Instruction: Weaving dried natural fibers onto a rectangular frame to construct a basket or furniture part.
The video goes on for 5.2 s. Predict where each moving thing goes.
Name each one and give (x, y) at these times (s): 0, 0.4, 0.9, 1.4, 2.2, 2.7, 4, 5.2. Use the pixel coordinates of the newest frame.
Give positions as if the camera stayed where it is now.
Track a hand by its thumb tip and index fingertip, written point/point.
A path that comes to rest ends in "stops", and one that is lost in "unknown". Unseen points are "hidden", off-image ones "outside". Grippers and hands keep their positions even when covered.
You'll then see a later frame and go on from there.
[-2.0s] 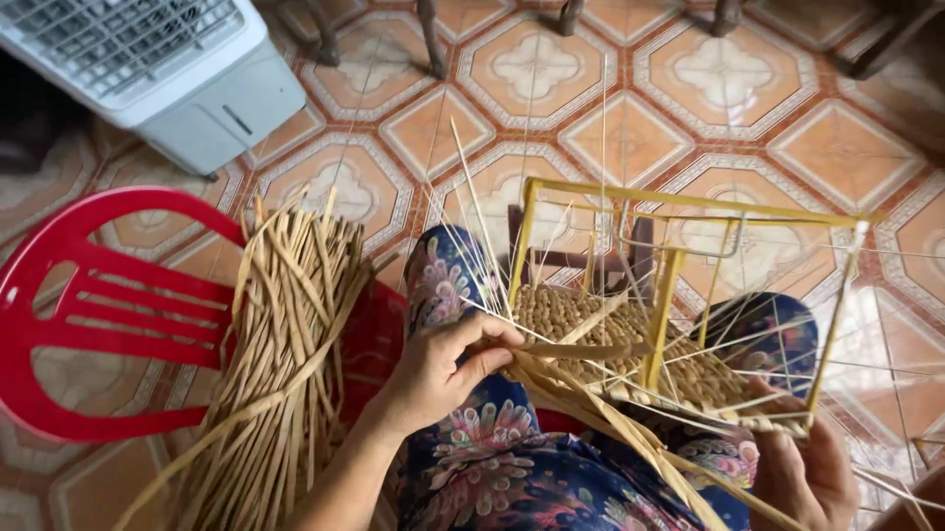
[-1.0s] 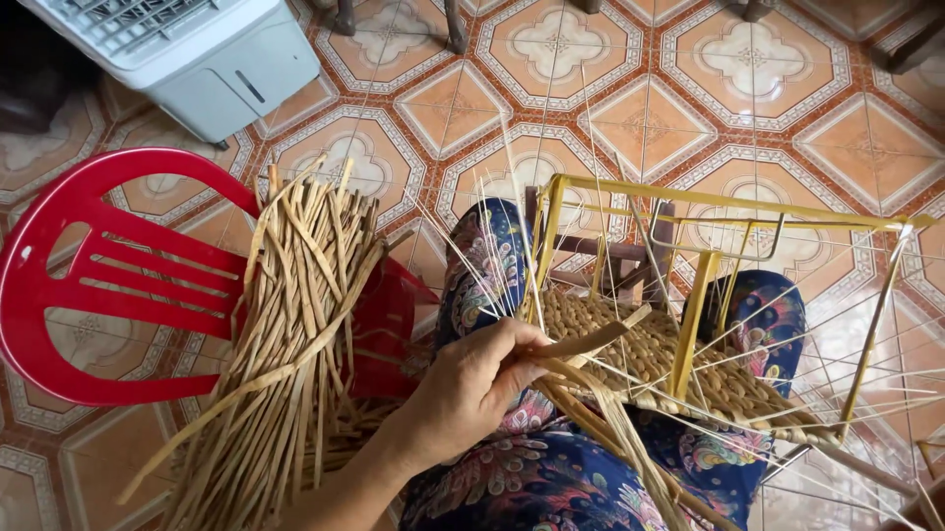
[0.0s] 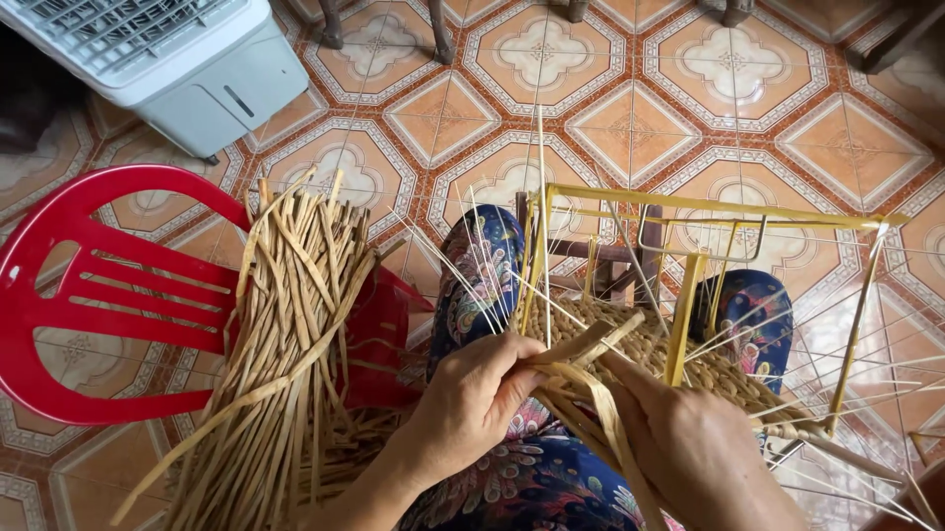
yellow basket frame with woven base: (688, 324) (684, 320) (683, 321) (690, 319) (686, 311) stops
dried fiber weaving strands: (598, 401) (588, 406) (578, 411) (567, 417) (621, 387) (588, 381) (633, 359) (608, 335)
left hand: (543, 369)/(539, 353) (538, 369)/(536, 353) (538, 366)/(537, 351) (538, 377)/(535, 365) (561, 364)/(558, 354) (550, 358)/(564, 342) (568, 371)/(561, 364) (559, 367)/(559, 362)
right hand: (618, 399)/(614, 348) (576, 399)/(580, 366) (583, 438)/(570, 414) (574, 382)/(563, 344) (730, 363)/(760, 318) (601, 420)/(612, 374) (597, 454)/(599, 431) (617, 365)/(605, 359)

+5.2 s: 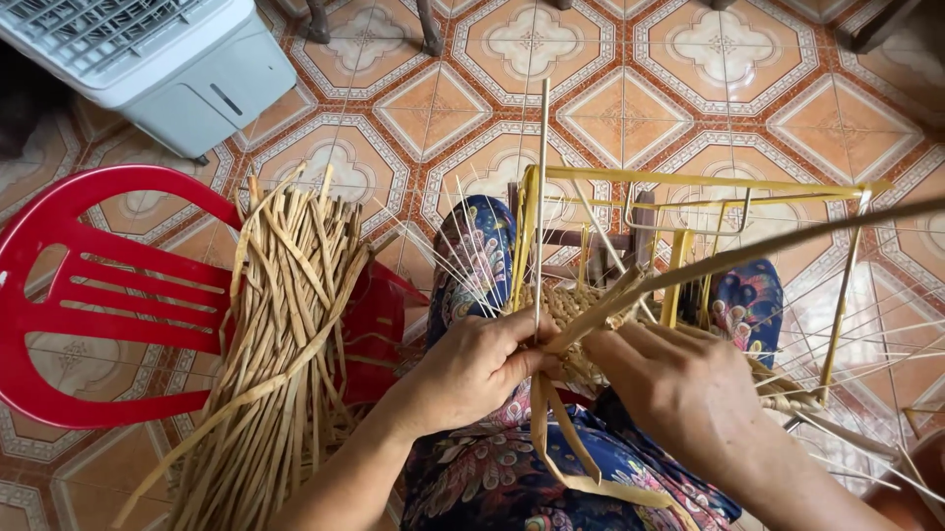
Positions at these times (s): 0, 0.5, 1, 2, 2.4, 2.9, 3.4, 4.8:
dried fiber weaving strands: (598, 324) (577, 314) (586, 376) (620, 377) (608, 386) (654, 357) (656, 384) (671, 362)
left hand: (552, 357)/(551, 353) (551, 356)/(553, 350) (578, 369)/(568, 371) (573, 354)/(553, 341) (570, 351)/(567, 343) (588, 363)/(583, 354) (589, 369)/(585, 351) (602, 358)/(601, 342)
right hand: (608, 354)/(597, 348) (654, 351)/(685, 321) (592, 341)/(568, 340) (587, 442)/(613, 369) (621, 425)/(610, 400) (644, 436)/(652, 385) (648, 413)/(652, 388) (693, 406)/(671, 395)

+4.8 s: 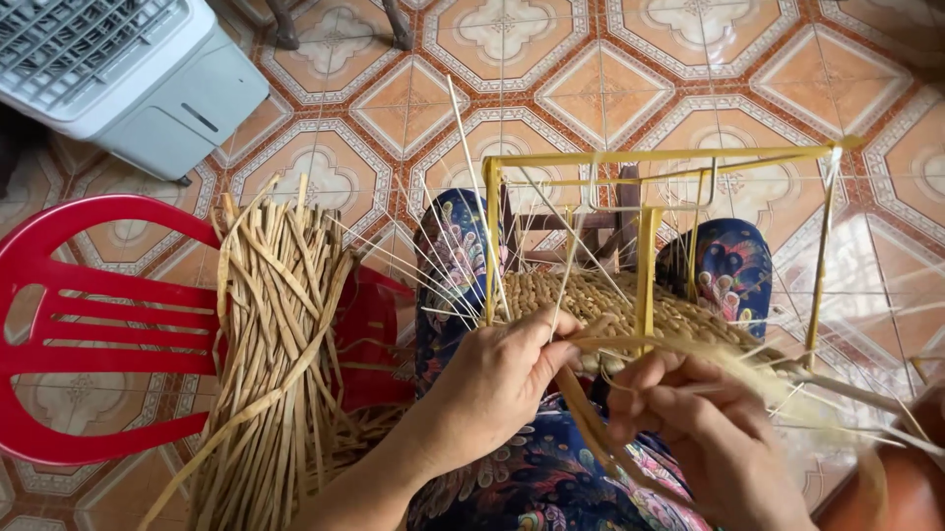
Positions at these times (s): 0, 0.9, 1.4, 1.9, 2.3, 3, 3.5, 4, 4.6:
dried fiber weaving strands: (642, 350) (624, 370) (605, 385) (650, 378) (636, 381) (653, 333) (651, 323) (649, 397) (635, 391)
left hand: (573, 353)/(571, 336) (580, 361)/(577, 358) (591, 373)/(580, 348) (580, 348)/(576, 340) (607, 371)/(593, 366) (594, 348)/(589, 344) (599, 357)/(597, 350) (608, 356)/(600, 358) (609, 366)/(614, 366)
right hand: (668, 392)/(646, 382) (635, 379)/(638, 352) (611, 375)/(610, 353) (603, 426)/(589, 385) (663, 395)/(620, 354) (622, 451)/(601, 426) (649, 395)/(641, 378) (627, 385)/(622, 342) (638, 382)/(643, 357)

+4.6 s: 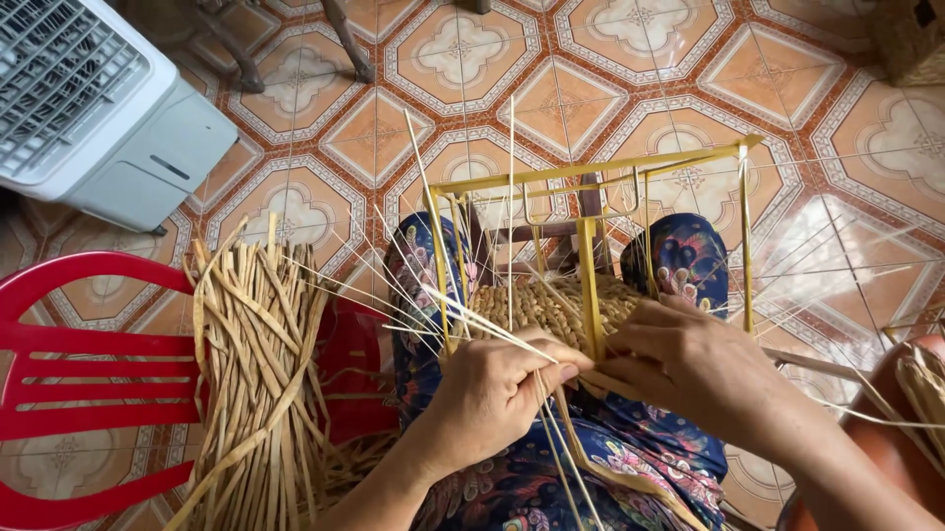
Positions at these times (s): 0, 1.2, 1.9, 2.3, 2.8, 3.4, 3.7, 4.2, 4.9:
dried fiber weaving strands: (605, 383) (595, 369) (601, 360) (634, 361) (615, 359) (637, 345) (626, 323) (598, 238) (547, 294)
left hand: (575, 362)/(581, 361) (570, 351)/(571, 326) (578, 353)/(555, 337) (573, 341)/(561, 327) (594, 373)/(589, 355) (581, 357)/(572, 347) (578, 361)/(565, 350) (567, 359)/(568, 344) (583, 348)/(571, 343)
right hand: (609, 374)/(613, 349) (612, 375)/(620, 343) (614, 376)/(617, 331) (624, 424)/(640, 388) (627, 378)/(637, 361) (622, 399)/(618, 370) (627, 372)/(624, 344) (576, 314)/(574, 267) (600, 308)/(563, 273)

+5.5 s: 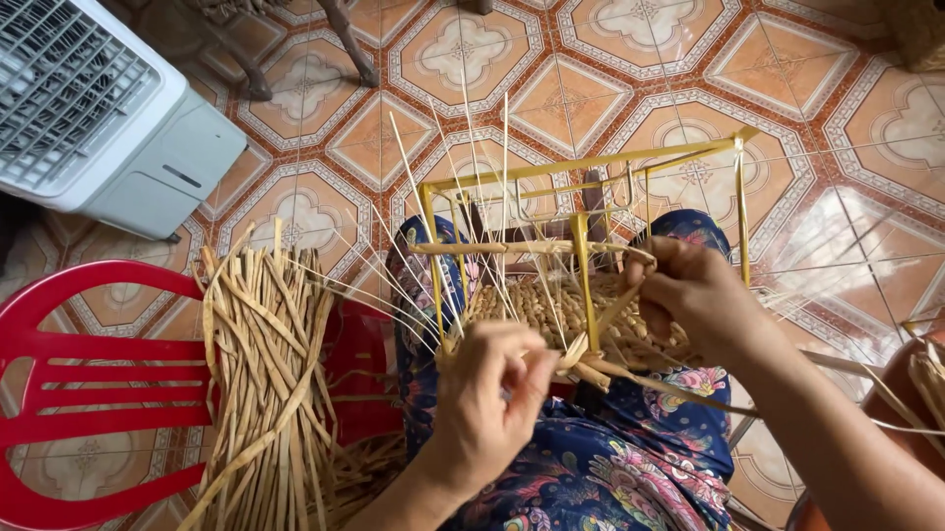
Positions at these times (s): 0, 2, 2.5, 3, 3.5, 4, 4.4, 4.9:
dried fiber weaving strands: (608, 317) (663, 373) (663, 373) (663, 373) (634, 371) (612, 367) (613, 365) (616, 359)
single dried fiber strand: hidden (418, 379) (665, 485) (614, 440) (821, 420) (811, 398) (794, 384) (811, 402)
left hand: (554, 357)/(547, 345) (411, 463)/(423, 463) (604, 467)/(606, 440) (598, 417)/(608, 409) (577, 360)/(578, 357) (571, 353)/(570, 344) (564, 354)/(570, 347) (573, 342)/(569, 339)
right hand: (634, 277)/(631, 284) (609, 481)/(585, 382) (879, 448)/(821, 448) (869, 463)/(834, 429) (634, 397)/(627, 372) (604, 356)/(610, 341) (600, 339)/(608, 330) (610, 369)/(607, 333)

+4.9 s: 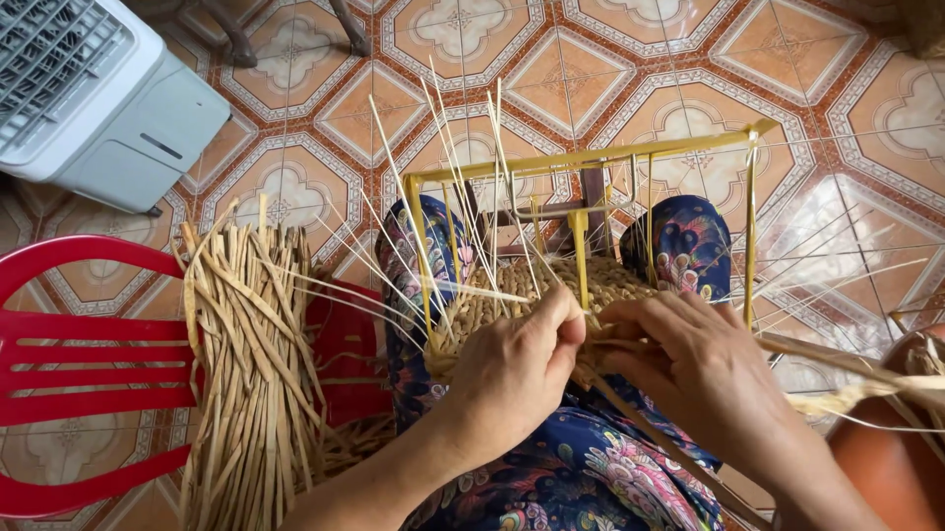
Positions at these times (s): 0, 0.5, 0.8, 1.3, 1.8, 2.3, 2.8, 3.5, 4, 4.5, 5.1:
yellow basket frame with woven base: (580, 265) (584, 273) (582, 277) (581, 277) (579, 281) (576, 286) (583, 283) (573, 277) (568, 282) (569, 281) (569, 290)
dried fiber weaving strands: (613, 351) (632, 368) (642, 370) (658, 373) (653, 401) (639, 446) (641, 400) (655, 395) (672, 379) (691, 388) (692, 393)
single dried fiber strand: (812, 401) (837, 396) (814, 388) (805, 387) (708, 462) (679, 500) (686, 498) (664, 472) (702, 366) (791, 401) (794, 403)
left hand: (570, 335)/(567, 332) (569, 382)/(570, 342) (577, 401)/(578, 357) (590, 392)/(622, 373) (609, 380)/(619, 371) (597, 402)/(616, 386) (622, 361)/(618, 357) (629, 381)/(630, 367) (639, 379)/(625, 367) (638, 384)/(632, 365) (641, 393)/(638, 378)
right hand: (608, 363)/(606, 326) (652, 388)/(675, 362) (697, 409)/(692, 366) (691, 447)/(672, 412) (673, 431)/(661, 398) (605, 364)/(598, 351) (722, 405)/(711, 392) (635, 480)/(649, 425) (718, 424)/(714, 377) (659, 403)/(659, 370) (663, 384)/(691, 348)

